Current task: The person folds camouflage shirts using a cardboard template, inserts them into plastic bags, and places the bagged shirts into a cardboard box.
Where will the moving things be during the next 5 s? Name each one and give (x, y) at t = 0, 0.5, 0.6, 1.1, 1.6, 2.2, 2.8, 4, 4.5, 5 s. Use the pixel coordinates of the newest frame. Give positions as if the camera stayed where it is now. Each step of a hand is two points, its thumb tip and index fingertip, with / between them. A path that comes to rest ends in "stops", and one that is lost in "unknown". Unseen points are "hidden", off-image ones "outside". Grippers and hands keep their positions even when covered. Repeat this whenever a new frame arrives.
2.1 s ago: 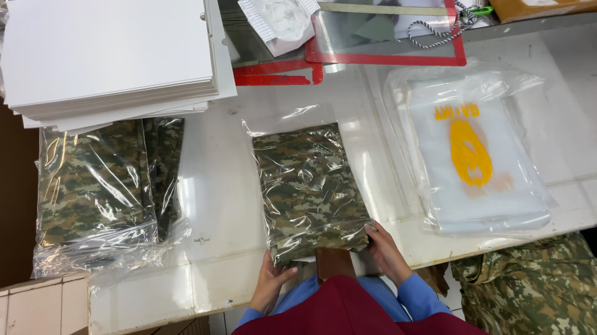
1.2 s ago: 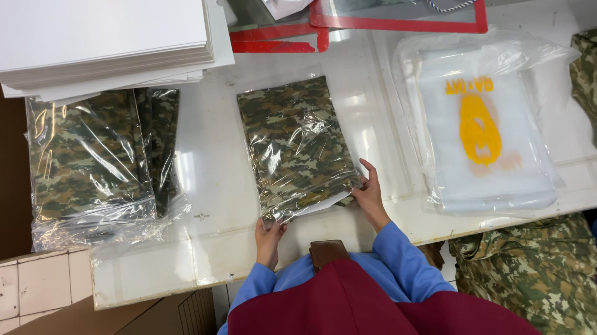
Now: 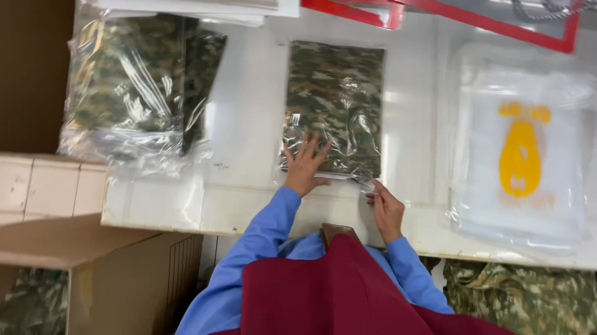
bagged camouflage shirt: (334, 112) (313, 136) (296, 156) (165, 249) (123, 77) (141, 85) stops
camouflage shirt: (522, 296) (522, 296) (522, 296) (522, 296) (522, 296) (522, 296) (522, 296) outside (461, 334) (380, 111)
left hand: (323, 182)/(328, 144) (283, 198)/(263, 176) (278, 226)/(252, 199) outside outside (157, 295)/(128, 267) (302, 302)/(310, 267) outside outside (91, 49)/(66, 41)
right hand: (378, 193)/(372, 180) (397, 161)/(382, 163) (368, 162)/(360, 165) (260, 211)/(244, 201) (167, 111)/(171, 98) (204, 211)/(214, 182) (410, 300)/(410, 289) outside outside outside

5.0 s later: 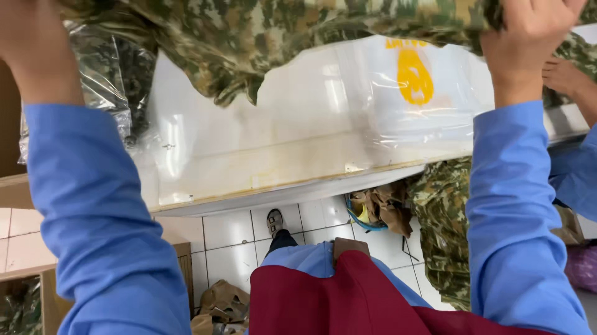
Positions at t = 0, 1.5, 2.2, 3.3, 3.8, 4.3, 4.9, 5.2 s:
camouflage shirt: (271, 33) (266, 81) (261, 54) (261, 54) (261, 54) (261, 54) (276, 98) (277, 97)
white cardboard template sheet: outside outside outside outside outside (228, 51) (297, 76) (292, 71)
left hand: outside (214, 128)/(179, 91) outside outside outside (256, 78)/(237, 55) (204, 95)/(195, 82) (200, 109)/(178, 100)
right hand: (503, 0)/(492, 11) (337, 138)/(335, 127) (330, 137)/(328, 129) (329, 134)/(327, 126) (285, 106)/(285, 97) (285, 86)/(279, 80) (334, 101)/(347, 98) (335, 92)/(347, 88)

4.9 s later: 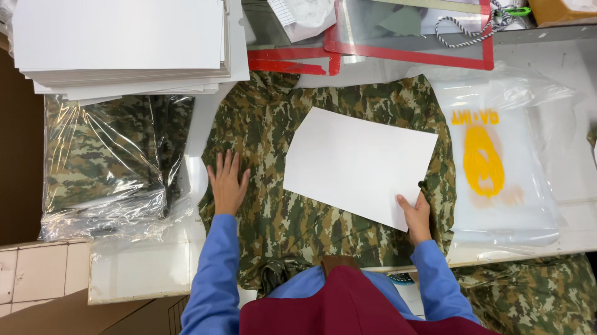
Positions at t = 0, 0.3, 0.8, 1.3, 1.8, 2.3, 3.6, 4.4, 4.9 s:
camouflage shirt: (326, 177) (325, 169) (324, 171) (333, 166) (325, 165) (332, 162) (326, 157) (332, 149) (329, 142)
white cardboard template sheet: (359, 166) (351, 152) (355, 157) (260, 179) (248, 185) (248, 185) (237, 182) (286, 147) (286, 147)
left hand: (248, 170)/(237, 154) (239, 180)/(216, 167) (243, 165)/(215, 152) (223, 246)/(215, 252) (224, 273)/(214, 278) (261, 286)/(257, 289) (235, 187)/(236, 183) (233, 162)/(232, 163) (240, 161)/(235, 166)
right hand: (395, 191)/(408, 185) (394, 175)/(406, 168) (406, 182)/(413, 173) (328, 188)/(333, 178) (314, 197)/(324, 190) (317, 196)/(324, 188) (313, 205)/(320, 196) (450, 181)/(448, 176) (440, 164)/(457, 163)

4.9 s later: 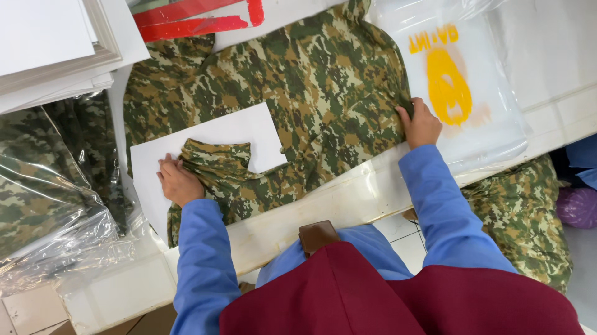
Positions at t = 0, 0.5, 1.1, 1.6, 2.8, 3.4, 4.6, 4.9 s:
camouflage shirt: (275, 112) (298, 144) (297, 144) (301, 173) (324, 160) (327, 161) (318, 155) (323, 156)
left hand: (180, 159)/(177, 165) (193, 174)/(187, 171) (159, 118)/(157, 113) (197, 213)/(195, 213) (218, 211)/(211, 212) (206, 203)/(206, 203) (209, 205)/(206, 209) (207, 204)/(203, 209)
right hand: (397, 107)/(415, 101) (413, 125)/(434, 99) (390, 63)/(389, 52) (407, 119)/(423, 110) (222, 217)/(222, 189) (217, 216)/(211, 212) outside (187, 198)/(181, 201)

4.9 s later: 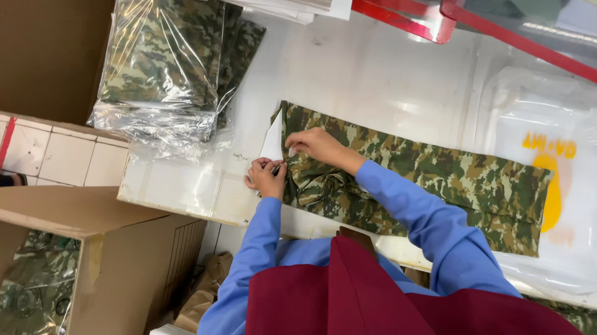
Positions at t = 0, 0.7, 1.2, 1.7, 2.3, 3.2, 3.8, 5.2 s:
camouflage shirt: (406, 184) (410, 185) (403, 172) (386, 172) (328, 158) (369, 124) (355, 150) (367, 159)
white cardboard template sheet: (272, 141) (272, 141) (272, 141) (272, 141) (272, 141) (361, 190) hidden hidden
clear plastic bag with yellow logo: (550, 191) (550, 191) (550, 191) (550, 191) (550, 191) (550, 191) (546, 194) (376, 148)
left hand: (284, 164)/(278, 165) (284, 169)/(279, 170) (283, 166)/(279, 168) (263, 158)/(257, 156) (262, 184)/(256, 172) (319, 163)/(308, 161) (310, 203)/(301, 195) (325, 192)/(322, 192)
right hand: (292, 145)/(288, 144) (280, 157)/(282, 160) (289, 167)/(286, 160) (392, 160)/(410, 145) (317, 168)/(328, 138) (394, 180)/(397, 190) (485, 210)/(501, 212) (334, 205)/(336, 196)

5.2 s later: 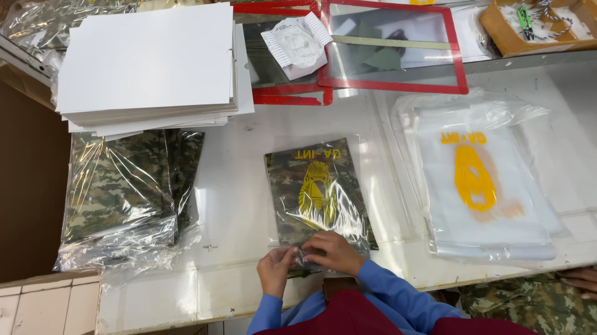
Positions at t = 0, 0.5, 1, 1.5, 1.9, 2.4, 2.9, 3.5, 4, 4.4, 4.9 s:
camouflage shirt: (317, 205) (317, 205) (317, 205) (317, 205) (317, 205) (317, 205) (317, 205) (317, 205) (317, 205) (324, 218) (315, 224)
clear plastic bag with yellow logo: (319, 195) (321, 208) (332, 207) (329, 196) (300, 170) (291, 137) (291, 118) (292, 130) (286, 141) (283, 140) (274, 143)
left hand: (295, 249)/(294, 250) (311, 250)/(306, 257) (331, 271)/(331, 270) (274, 248)/(285, 231) (239, 200)/(239, 181) (263, 186)/(246, 168) (261, 163)/(250, 144) (260, 168)/(254, 159) (276, 200)/(258, 186) (283, 212)/(259, 181) (314, 170)/(316, 150)
right hand: (305, 259)/(304, 250) (311, 261)/(297, 242) (329, 223)/(324, 225) (336, 237)/(323, 232) (351, 173)/(344, 160) (342, 158)/(345, 142) (335, 141)/(343, 122) (335, 145)/(342, 129) (342, 153)/(342, 138) (338, 160)/(358, 145) (336, 163)/(342, 154)

